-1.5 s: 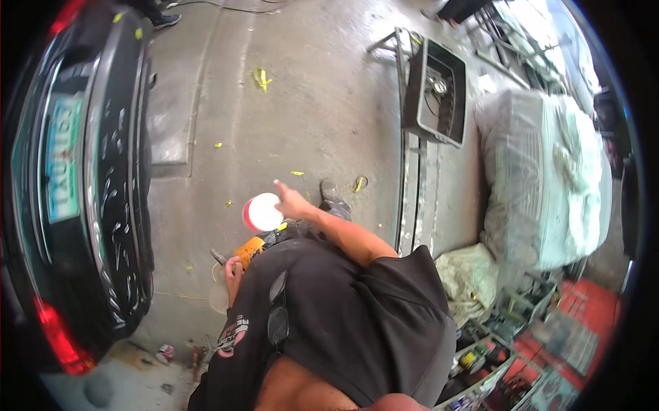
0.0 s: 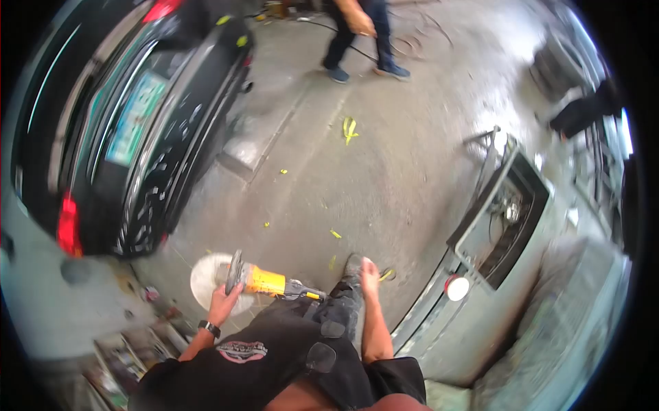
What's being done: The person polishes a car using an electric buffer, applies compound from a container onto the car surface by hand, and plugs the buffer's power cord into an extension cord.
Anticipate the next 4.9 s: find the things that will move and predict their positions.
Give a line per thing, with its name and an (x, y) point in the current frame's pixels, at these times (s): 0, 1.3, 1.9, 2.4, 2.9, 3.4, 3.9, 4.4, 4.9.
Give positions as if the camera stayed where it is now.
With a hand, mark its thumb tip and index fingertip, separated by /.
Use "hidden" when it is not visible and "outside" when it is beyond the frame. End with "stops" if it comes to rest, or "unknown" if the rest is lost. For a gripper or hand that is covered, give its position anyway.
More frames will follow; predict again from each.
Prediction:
orange electric buffer: (264, 282) (156, 353) (164, 354) (157, 313) (170, 324) (201, 358) (198, 351) (188, 376) (211, 372)
black buffer power cord with plug: hidden (320, 250) (274, 209) (349, 167) (360, 171) (237, 271) (178, 334) (182, 342) (205, 333)
left hand: (239, 286)/(238, 294) (139, 380)/(152, 387) (149, 378)/(160, 383) (126, 341)/(140, 339) (141, 350)/(148, 350) (183, 365)/(193, 372) (191, 353)/(197, 357) (193, 363)/(196, 365) (202, 378)/(210, 379)
right hand: (364, 260)/(364, 261) (329, 237)/(331, 239) (262, 70)/(260, 76) unknown

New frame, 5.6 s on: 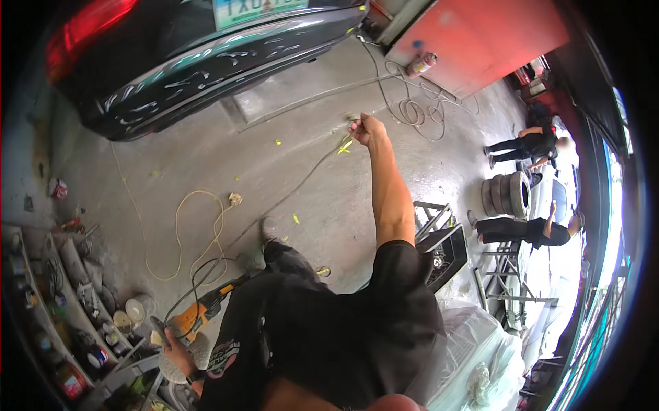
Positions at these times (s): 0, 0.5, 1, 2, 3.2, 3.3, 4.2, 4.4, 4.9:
orange electric buffer: (194, 316) (199, 291) (205, 284) (208, 280) (213, 257) (215, 259) (224, 266) stops
black buffer power cord with plug: (299, 187) (344, 169) (300, 158) (245, 183) (251, 180) (254, 180) (263, 183) stops
left hand: (165, 330)/(173, 335) (163, 294)/(177, 309) (174, 278)/(185, 291) (183, 269)/(191, 277) (196, 247)/(195, 250) (196, 250)/(195, 253) (232, 210)/(227, 207) stops
right hand: (362, 113)/(358, 116) (376, 122)/(372, 131) (322, 155)/(326, 157) (248, 182)/(254, 183) (254, 182)/(260, 182) (256, 183)/(262, 183) (266, 187)/(270, 185) stops

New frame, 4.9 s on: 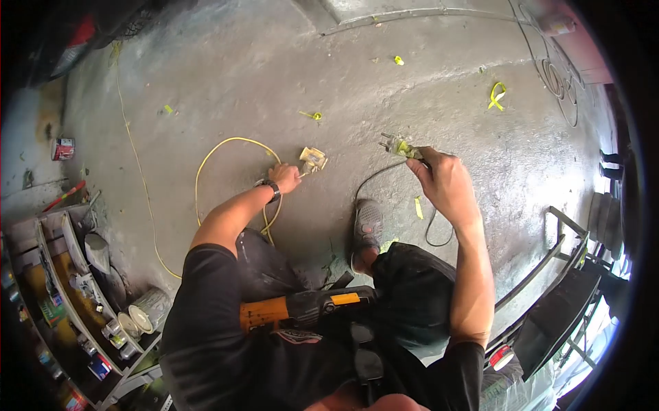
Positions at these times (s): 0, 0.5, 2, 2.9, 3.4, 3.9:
black buffer power cord with plug: (403, 148) (405, 134) (346, 168) (345, 172) (349, 176) (350, 184)
yellow extension cord with socket: (312, 159) (293, 160) (324, 168) (330, 174) (334, 179) (339, 187)
left hand: (299, 179)/(296, 174) (283, 154)/(283, 168) (317, 180)/(313, 167) (323, 183)/(319, 172) (329, 186)/(328, 172) (344, 197)/(339, 182)
right hand: (412, 163)/(421, 157) (414, 150)/(424, 148) (356, 175)/(364, 172) (360, 174)/(366, 174) (362, 179)/(370, 177) (360, 184)/(366, 180)

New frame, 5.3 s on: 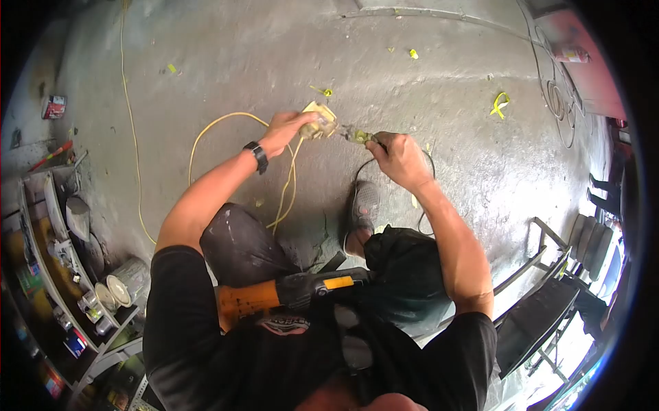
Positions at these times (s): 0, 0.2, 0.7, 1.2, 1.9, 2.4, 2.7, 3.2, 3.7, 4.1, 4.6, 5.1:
orange electric buffer: (264, 296) (264, 296) (264, 296) (264, 296) (264, 296) (264, 296) (264, 296) (264, 296) (264, 296) (264, 296) (264, 296) (292, 285)
black buffer power cord with plug: (360, 137) (350, 130) (336, 136) (336, 137) (360, 142) (373, 157) (370, 156) (371, 158) (372, 160) (369, 157) (368, 159) (372, 166)
yellow extension cord with socket: (319, 120) (313, 125) (311, 124) (313, 126) (337, 127) (353, 139) (346, 136) (345, 140) (347, 141) (348, 143) (346, 140) (363, 143)
left hand: (313, 115)/(314, 122) (300, 112)/(309, 117) (302, 114)/(306, 122) (307, 117)/(307, 128) (336, 119)/(327, 128) (346, 128)/(344, 139) (341, 125)/(339, 137) (340, 128)/(339, 140) (343, 131)/(343, 140) (349, 136)/(344, 146) (346, 132)/(341, 142) (363, 129)/(349, 136)
right hand: (372, 146)/(378, 149) (362, 141)/(369, 141) (357, 150)/(360, 147) (354, 154)/(353, 149) (384, 177)/(399, 159) (380, 168)/(390, 159) (375, 165)/(383, 162) (369, 167)/(383, 157) (370, 167)/(379, 157) (368, 167)/(371, 157) (380, 170)/(404, 154) (335, 313)/(346, 274)

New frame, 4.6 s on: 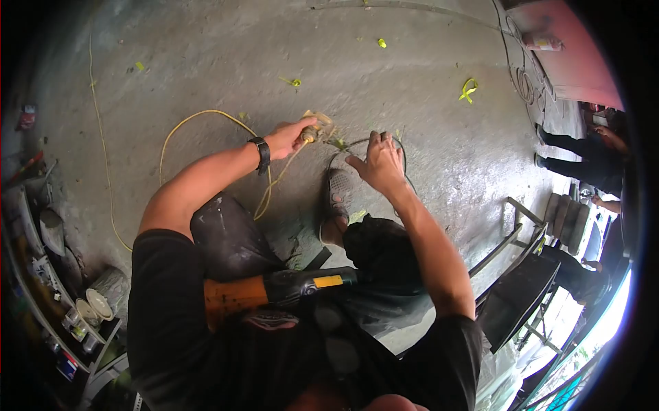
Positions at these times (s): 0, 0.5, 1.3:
orange electric buffer: (251, 293) (273, 277) (230, 300)
black buffer power cord with plug: (340, 145) (343, 153) (374, 157)
yellow extension cord with socket: (317, 127) (333, 131) (361, 130)
left hand: (316, 120)/(312, 130) (333, 117)/(318, 125) (144, 282)/(164, 307)
right hand: (353, 155)/(376, 138) (321, 302)/(327, 262) (308, 281)/(300, 239)

